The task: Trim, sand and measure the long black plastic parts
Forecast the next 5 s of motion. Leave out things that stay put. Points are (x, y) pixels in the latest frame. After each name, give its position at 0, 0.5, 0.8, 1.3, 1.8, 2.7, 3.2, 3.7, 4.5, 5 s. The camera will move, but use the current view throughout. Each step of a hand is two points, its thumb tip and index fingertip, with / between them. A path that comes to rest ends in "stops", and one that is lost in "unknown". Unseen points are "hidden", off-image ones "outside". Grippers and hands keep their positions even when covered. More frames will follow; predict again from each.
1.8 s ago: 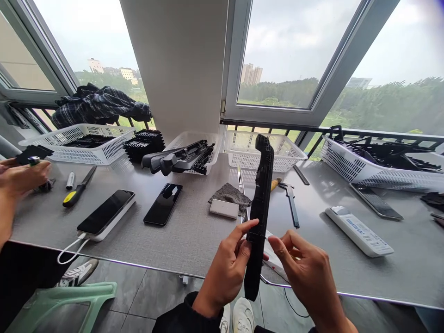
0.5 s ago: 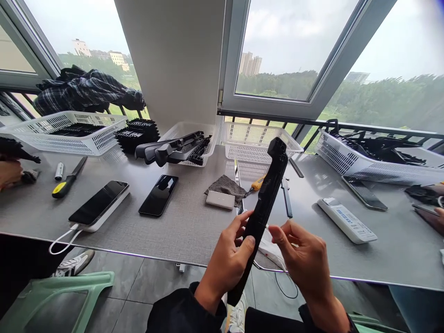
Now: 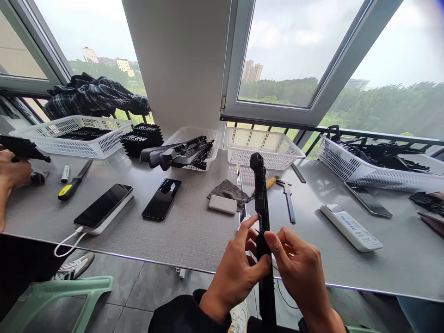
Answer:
long black plastic part: (264, 242) (263, 239) (258, 238) (253, 238) (250, 245) (253, 253) (256, 265) (255, 267) (254, 276) (254, 274)
small yellow-handled trimming blade: (273, 232) (274, 231) (267, 236) (266, 237) (268, 237) (270, 236) (283, 230) (285, 228) (279, 234) (279, 239)
left hand: (273, 259)/(261, 219) (271, 258)/(259, 215) (263, 253)/(253, 213) (257, 247)/(254, 217) (250, 232)/(249, 222) (259, 258)/(261, 228) (264, 252)/(264, 233) (266, 254)/(266, 234) (268, 257)/(272, 239) (264, 254)/(266, 235)
right hand: (265, 234)/(278, 258) (274, 229)/(282, 254) (268, 234)/(279, 256) (265, 235)/(280, 259) (267, 235)/(280, 258) (269, 232)/(281, 257) (283, 229)/(291, 254) (285, 228)/(294, 255) (279, 233)/(287, 259) (277, 239)/(284, 262)

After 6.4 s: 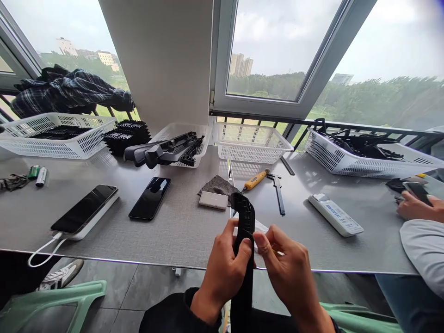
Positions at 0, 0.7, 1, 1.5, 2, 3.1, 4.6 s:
long black plastic part: (245, 281) (252, 288) (245, 291) (242, 288) (242, 292) (238, 296) (245, 291)
small yellow-handled trimming blade: (255, 237) (268, 229) (262, 233) (261, 239) (265, 238) (267, 228) (272, 228)
left hand: (254, 236)/(252, 235) (259, 242)/(260, 238) (254, 234)/(254, 240) (253, 233)/(251, 240) (255, 238)/(254, 240) (257, 242)/(256, 245) (267, 251)/(266, 250)
right hand: (255, 232)/(268, 257) (267, 227)/(277, 253) (261, 230)/(276, 254) (256, 233)/(273, 255) (258, 232)/(272, 252) (267, 226)/(278, 249) (272, 226)/(268, 233)

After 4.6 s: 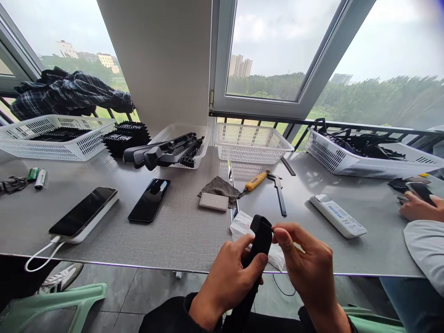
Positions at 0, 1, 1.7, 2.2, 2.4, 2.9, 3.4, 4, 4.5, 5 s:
small yellow-handled trimming blade: (274, 230) (266, 236) (263, 238) (259, 238) (265, 235) (271, 236) (275, 232) (271, 233) (268, 232) (260, 244)
left hand: (268, 255)/(267, 253) (263, 250)/(262, 252) (255, 242)/(254, 243) (261, 244)/(257, 244) (262, 245)/(259, 245) (264, 245)/(260, 243) (269, 254)/(267, 255) (265, 247)/(263, 251) (257, 237)/(256, 252) (248, 228)/(246, 242)
right hand: (273, 229)/(270, 235) (264, 235)/(263, 228) (262, 234)/(256, 225) (257, 237)/(255, 235) (263, 234)/(259, 232) (269, 234)/(266, 233) (274, 231)/(274, 239) (270, 234)/(276, 252) (267, 234)/(273, 249) (254, 240)/(264, 259)

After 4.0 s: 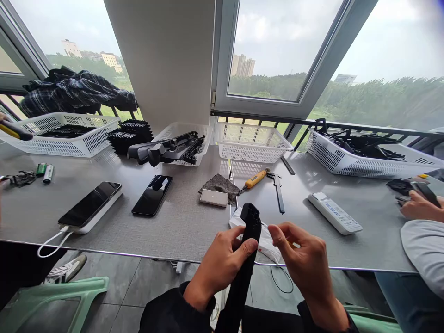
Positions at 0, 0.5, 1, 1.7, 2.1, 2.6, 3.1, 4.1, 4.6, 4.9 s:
long black plastic part: (240, 284) (241, 281) (236, 278) (238, 271) (246, 269) (239, 268) (229, 253) (245, 272) (251, 276) (250, 270)
small yellow-handled trimming blade: (268, 226) (265, 224) (257, 236) (260, 237) (262, 227) (263, 228) (240, 264) (259, 230) (261, 229) (265, 229)
left hand: (261, 238)/(260, 243) (254, 228)/(253, 243) (246, 219)/(244, 234) (244, 221)/(250, 232) (255, 236)/(260, 224) (250, 227)/(256, 221) (229, 212)/(239, 211) (246, 219)/(253, 219) (254, 223)/(257, 217) (251, 218)/(258, 217)
right hand: (267, 226)/(272, 243) (264, 226)/(270, 241) (251, 231)/(260, 250) (254, 232)/(261, 248) (262, 226)/(266, 244) (260, 227)/(266, 245) (232, 260)/(247, 275) (259, 227)/(266, 257) (261, 229)/(268, 254) (264, 228)/(271, 252)

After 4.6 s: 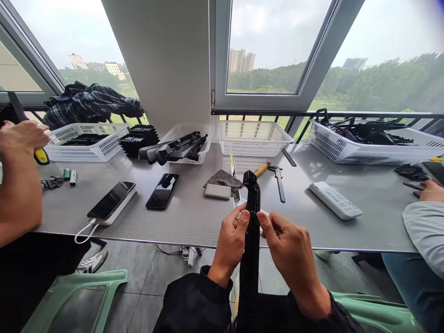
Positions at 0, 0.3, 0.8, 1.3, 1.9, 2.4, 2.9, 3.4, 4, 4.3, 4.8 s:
long black plastic part: (250, 253) (249, 249) (237, 233) (234, 180) (235, 132) (223, 132) (226, 131) (229, 122) (230, 118) stops
small yellow-handled trimming blade: (259, 215) (262, 214) (247, 215) (239, 158) (242, 108) (231, 116) (230, 118) (237, 116) (236, 116) (237, 116) (239, 112)
left hand: (251, 208)/(256, 205) (248, 204)/(257, 205) (230, 192)/(239, 198) (236, 148)/(241, 156) (238, 108)/(241, 107) (222, 107)/(227, 104) (224, 107)/(226, 105) (225, 106)/(225, 111) (226, 101)/(225, 104) (229, 99)/(228, 102) (229, 101)/(230, 105)
right hand: (258, 214)/(267, 237) (261, 212)/(269, 234) (244, 211)/(257, 231) (234, 152)/(246, 171) (242, 101)/(247, 119) (230, 110)/(240, 126) (229, 111)/(240, 127) (238, 109)/(245, 129) (236, 109)/(241, 128) (238, 108)/(242, 128) (239, 102)/(243, 124)

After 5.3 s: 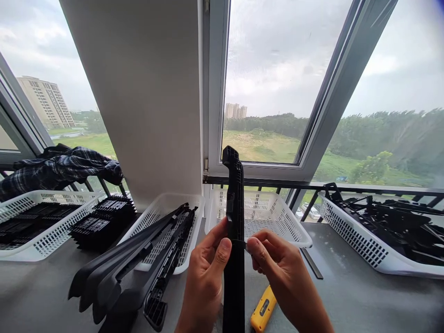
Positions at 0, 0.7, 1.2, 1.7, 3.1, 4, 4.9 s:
long black plastic part: (235, 248) (241, 249) (236, 252) (230, 257) (218, 265) (221, 253) (230, 253)
small yellow-handled trimming blade: (246, 245) (247, 239) (244, 243) (244, 247) (229, 262) (235, 255) (236, 259)
left hand: (228, 236)/(228, 217) (236, 239)/(227, 215) (227, 235)/(218, 211) (225, 235)/(231, 222) (210, 228)/(220, 215) (216, 230)/(228, 217) (224, 229)/(232, 215)
right hand: (246, 237)/(251, 260) (246, 237)/(239, 242) (244, 239)/(239, 240) (244, 243)/(244, 245) (227, 257)/(236, 266) (233, 249)/(241, 262) (234, 255)/(244, 272)

